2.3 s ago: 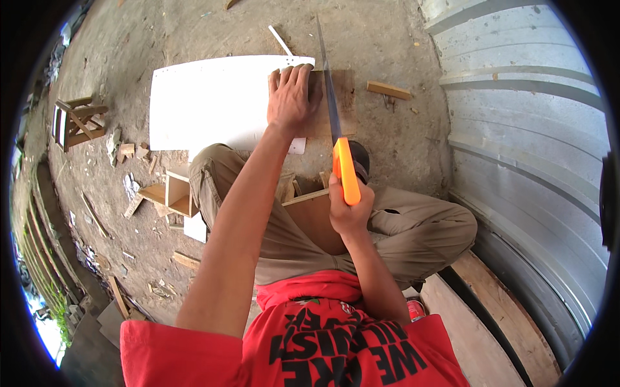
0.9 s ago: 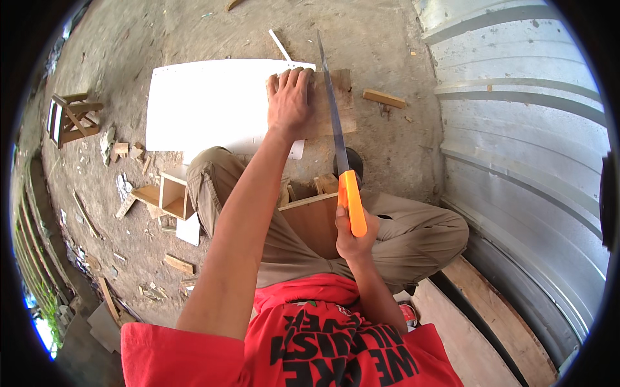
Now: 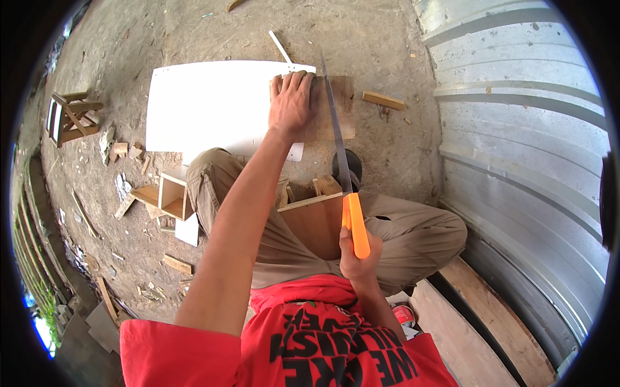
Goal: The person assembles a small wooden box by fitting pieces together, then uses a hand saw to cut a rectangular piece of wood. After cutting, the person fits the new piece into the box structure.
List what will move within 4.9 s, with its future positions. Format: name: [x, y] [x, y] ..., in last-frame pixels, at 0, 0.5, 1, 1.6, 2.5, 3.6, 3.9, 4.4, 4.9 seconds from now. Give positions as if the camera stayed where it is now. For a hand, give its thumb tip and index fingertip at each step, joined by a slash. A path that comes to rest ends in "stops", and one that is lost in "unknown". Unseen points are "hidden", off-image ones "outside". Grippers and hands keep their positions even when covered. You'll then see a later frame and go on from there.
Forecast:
hand saw with orange handle: [346, 178] [343, 147] [334, 129] [336, 132] [353, 175] [367, 171] [374, 171] [352, 217] [349, 204]
brown rectangular plywood piece: [319, 108] [319, 109] [315, 108] [311, 113] hidden hidden [316, 122] [312, 120] [312, 115]
left hand: [312, 91]/[310, 73] [315, 91]/[311, 75] [301, 92]/[298, 74] [293, 93]/[256, 84] unknown
right hand: [342, 224]/[344, 233] [340, 189]/[339, 199] [324, 154]/[324, 160] [328, 170]/[332, 185] [351, 236]/[357, 247] [377, 237]/[385, 255] [386, 242]/[395, 259] [341, 245]/[350, 259] [341, 236]/[344, 248]

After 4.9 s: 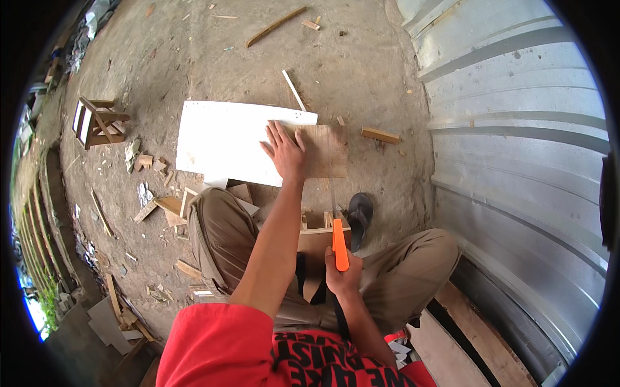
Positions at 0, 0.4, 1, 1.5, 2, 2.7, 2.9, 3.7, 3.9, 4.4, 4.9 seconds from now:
hand saw with orange handle: [337, 224] [344, 216] [345, 220] [345, 218] [347, 217] [343, 206] [342, 209] [344, 210] [343, 212] [343, 213] [341, 208]
right hand: [329, 249]/[332, 259] [339, 254]/[343, 265] [339, 262]/[345, 274] [343, 261]/[345, 272] [341, 260]/[347, 274] [337, 243]/[342, 256] [336, 244]/[339, 257] [338, 252]/[340, 261] [337, 252]/[342, 263] [338, 252]/[343, 265] [337, 244]/[340, 258]

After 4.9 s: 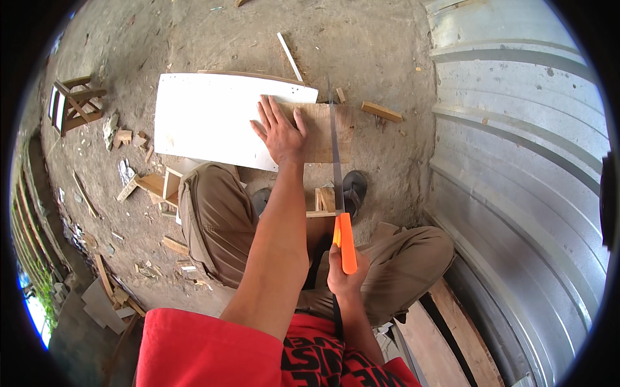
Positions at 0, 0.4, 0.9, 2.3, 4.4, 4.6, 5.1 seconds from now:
hand saw with orange handle: [340, 203] [342, 197] [342, 203] [338, 162] [343, 198] [342, 149] [342, 136]
right hand: [333, 243]/[336, 257] [334, 239]/[335, 251] [335, 244]/[338, 256] [332, 207]/[331, 217] [337, 243]/[337, 252] [338, 190]/[338, 204] [338, 175]/[338, 188]

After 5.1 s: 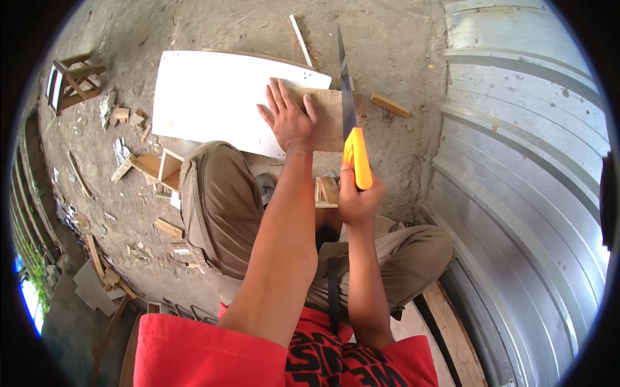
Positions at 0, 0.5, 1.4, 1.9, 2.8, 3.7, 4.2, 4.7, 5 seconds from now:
hand saw with orange handle: [352, 128] [353, 126] [361, 144] [362, 145] [344, 135] [354, 125] [355, 115] [354, 124] [345, 194]
right hand: [345, 168]/[343, 182] [347, 165]/[347, 178] [357, 177]/[351, 185] [359, 181]/[360, 196] [328, 165]/[328, 173] [348, 163]/[346, 176] [349, 157]/[348, 172] [347, 162]/[346, 179] [332, 244]/[332, 253]

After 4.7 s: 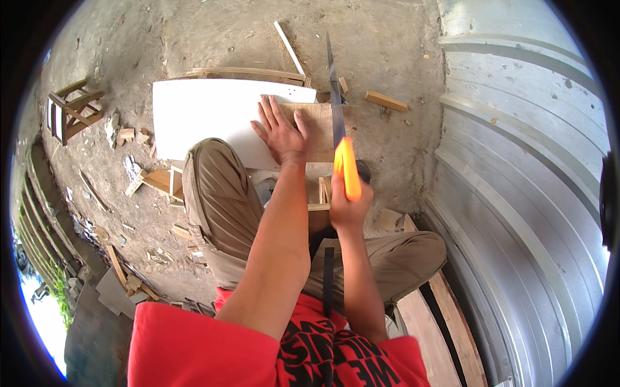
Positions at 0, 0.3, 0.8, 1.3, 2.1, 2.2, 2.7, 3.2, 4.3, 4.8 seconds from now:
hand saw with orange handle: [341, 135] [338, 202] [338, 196] [339, 174] [342, 144] [343, 129] [344, 124] [327, 233] [339, 220] [345, 165]
right hand: [336, 173]/[336, 189] [327, 250]/[329, 257] [329, 242]/[331, 250] [332, 220]/[331, 228] [336, 183]/[337, 194] [334, 174]/[334, 184] [339, 168]/[338, 180] [312, 261]/[314, 266] [324, 274]/[334, 270] [341, 206]/[345, 207]

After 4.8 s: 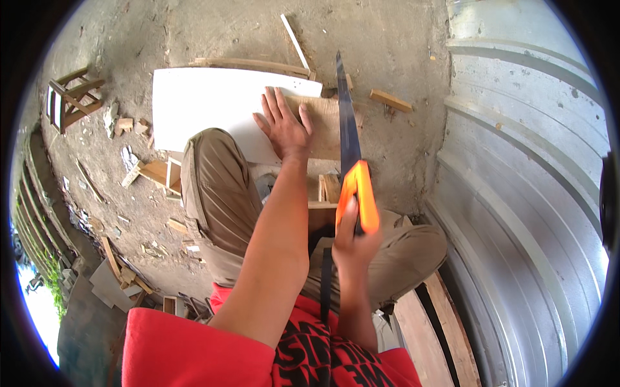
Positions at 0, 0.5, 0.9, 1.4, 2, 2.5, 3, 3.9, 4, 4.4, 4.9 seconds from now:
hand saw with orange handle: [353, 163] [346, 187] [344, 200] [345, 197] [344, 215] [346, 206] [346, 175] [350, 106] [351, 102] [340, 95] [322, 90]
brown rectangular plywood piece: [321, 128] [322, 128] [322, 128] [322, 128] [322, 129] [322, 128] [322, 127] [322, 126] [322, 126] [314, 117] [305, 102]
right hand: [346, 205]/[349, 206] [333, 224]/[340, 225] [329, 238]/[337, 232] [332, 235]/[339, 235] [331, 259]/[338, 251] [335, 247]/[339, 243] [334, 215]/[338, 211] [339, 144]/[343, 147] [338, 128]/[342, 134] [327, 117]/[333, 125] [308, 112]/[317, 118]

